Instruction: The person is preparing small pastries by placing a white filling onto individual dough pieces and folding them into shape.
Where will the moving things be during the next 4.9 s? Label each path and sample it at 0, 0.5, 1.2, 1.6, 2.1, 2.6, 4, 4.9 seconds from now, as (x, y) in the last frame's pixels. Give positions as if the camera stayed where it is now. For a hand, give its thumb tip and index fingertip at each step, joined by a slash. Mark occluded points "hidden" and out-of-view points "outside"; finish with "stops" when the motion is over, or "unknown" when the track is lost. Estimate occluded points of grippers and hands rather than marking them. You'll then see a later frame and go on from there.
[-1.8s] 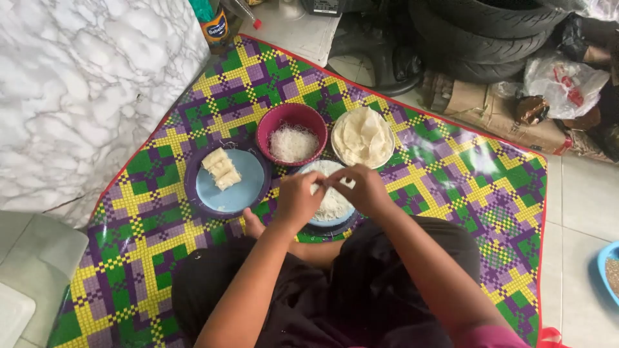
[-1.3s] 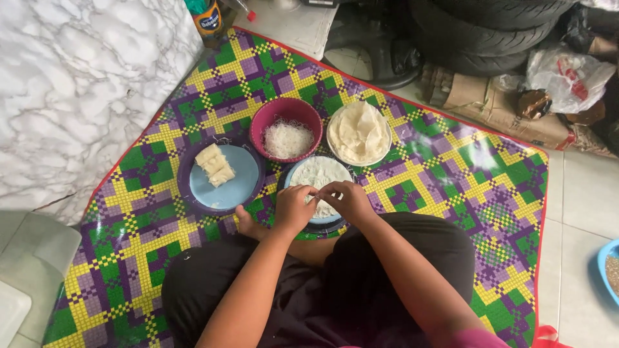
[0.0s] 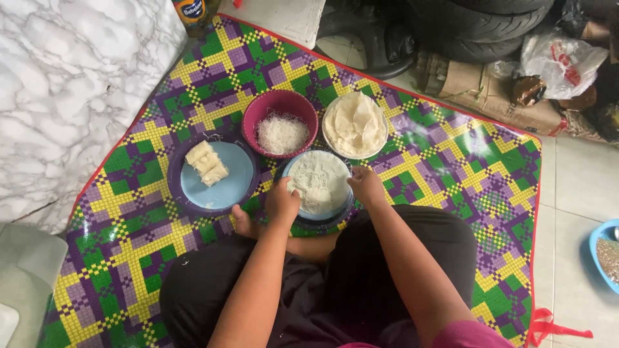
left hand: (296, 191)/(290, 179) (299, 190)/(293, 179) (295, 196)/(295, 185) (293, 195)/(293, 180) (291, 196)/(291, 181) (291, 195)/(291, 179) (306, 181)/(309, 172) (310, 197)/(318, 199)
right hand: (348, 181)/(352, 171) (346, 186)/(348, 174) (347, 188)/(352, 173) (348, 186)/(350, 173) (346, 188)/(350, 172) (349, 188)/(351, 172) (331, 186)/(326, 180) (335, 196)/(335, 185)

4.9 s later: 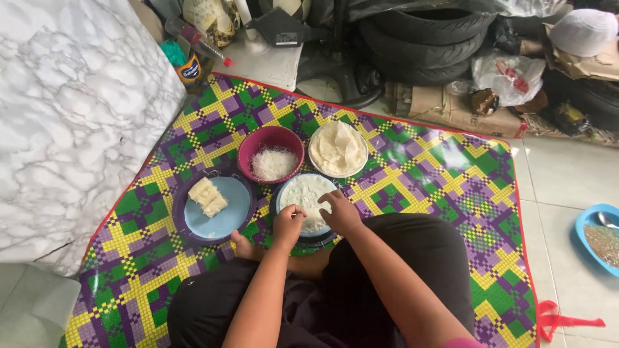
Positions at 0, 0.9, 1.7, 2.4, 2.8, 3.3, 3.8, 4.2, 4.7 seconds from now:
thin white pastry wrapper with filling: (309, 201) (309, 201) (309, 201) (309, 201) (307, 218) (302, 214) stops
left hand: (300, 216)/(307, 217) (306, 223)/(306, 213) (299, 233)/(299, 223) (299, 225)/(297, 214) (304, 217)/(304, 209) (319, 225)/(321, 218) (321, 227)/(323, 219) (310, 224)/(313, 220) (308, 223)/(309, 220)
right hand: (322, 212)/(320, 202) (319, 218)/(317, 215) (326, 208)/(324, 202) (336, 203)/(336, 194) (329, 212)/(328, 206) (323, 208)/(321, 193) (320, 206)/(316, 192) (325, 207)/(316, 191) (319, 224)/(310, 201)

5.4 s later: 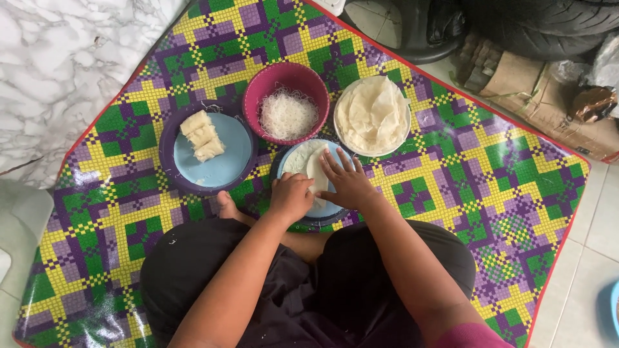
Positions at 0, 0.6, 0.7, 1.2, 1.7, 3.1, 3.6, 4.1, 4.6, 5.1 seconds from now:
right hand: (314, 195)/(322, 158) (315, 195)/(321, 160) (315, 195)/(322, 159) (314, 197)/(322, 159) (314, 196)/(322, 158) (319, 200)/(322, 162) (323, 204)/(324, 173) (329, 221)/(323, 191) (334, 229)/(323, 205) (331, 204)/(326, 172)

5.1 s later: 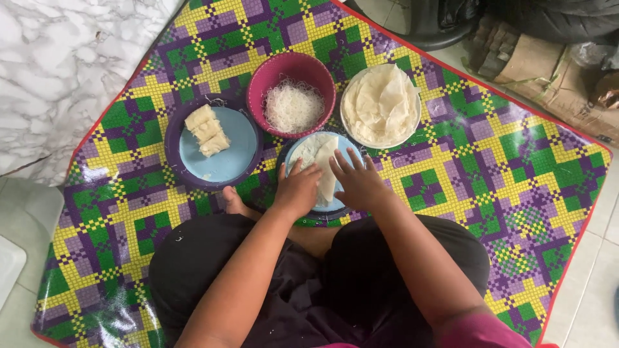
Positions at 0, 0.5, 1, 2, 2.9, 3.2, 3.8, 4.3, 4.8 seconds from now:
left hand: (315, 182)/(321, 172) (289, 171)/(289, 158) (289, 172)/(298, 160) (298, 174)/(304, 163) (304, 175)/(308, 161) (310, 175)/(314, 160) (324, 181)/(330, 161) (328, 189)/(333, 164) (319, 172)/(320, 160)
right hand: (337, 194)/(333, 161) (327, 192)/(328, 158) (328, 193)/(328, 159) (335, 178)/(332, 161) (339, 184)/(329, 173) (343, 181)/(335, 171) (345, 181)/(336, 172) (346, 171)/(344, 163) (338, 165)/(335, 148)

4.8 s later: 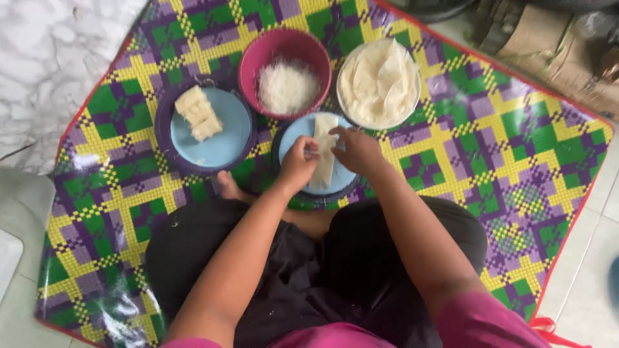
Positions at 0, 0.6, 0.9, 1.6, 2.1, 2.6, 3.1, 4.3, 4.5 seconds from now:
left hand: (317, 159)/(317, 146) (322, 164)/(311, 133) (329, 171)/(316, 136) (327, 174)/(318, 143) (328, 179)/(321, 157) (329, 181)/(325, 163) (330, 185)/(325, 171) (309, 185)/(303, 158) (270, 155)/(283, 133)
right hand: (336, 150)/(332, 134) (344, 143)/(347, 133) (344, 150)/(347, 145) (337, 150)/(340, 149) (330, 146)/(324, 123) (329, 146)/(321, 127) (327, 145)/(318, 129) (330, 173)/(324, 153) (331, 162)/(329, 147)

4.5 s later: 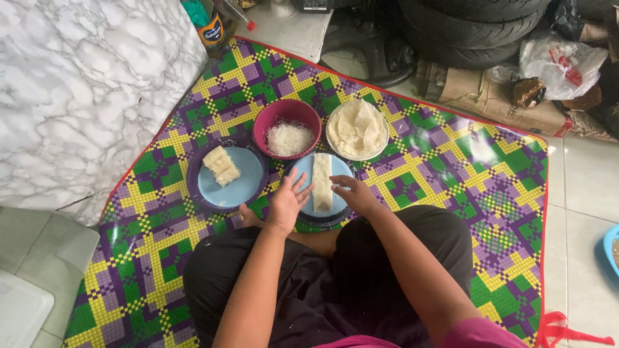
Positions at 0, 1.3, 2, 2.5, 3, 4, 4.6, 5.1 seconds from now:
left hand: (289, 175)/(296, 165) (326, 174)/(327, 162) (338, 168)/(336, 164) (341, 174)/(341, 150) (335, 184)/(341, 171) (327, 166)/(326, 161) (317, 169)/(323, 162) (301, 168)/(304, 160)
right hand: (333, 186)/(330, 178) (330, 169)/(324, 164) (334, 171)/(324, 158) (353, 162)/(349, 147) (327, 186)/(332, 162) (344, 157)/(343, 148) (315, 189)/(315, 162) (339, 171)/(340, 160)

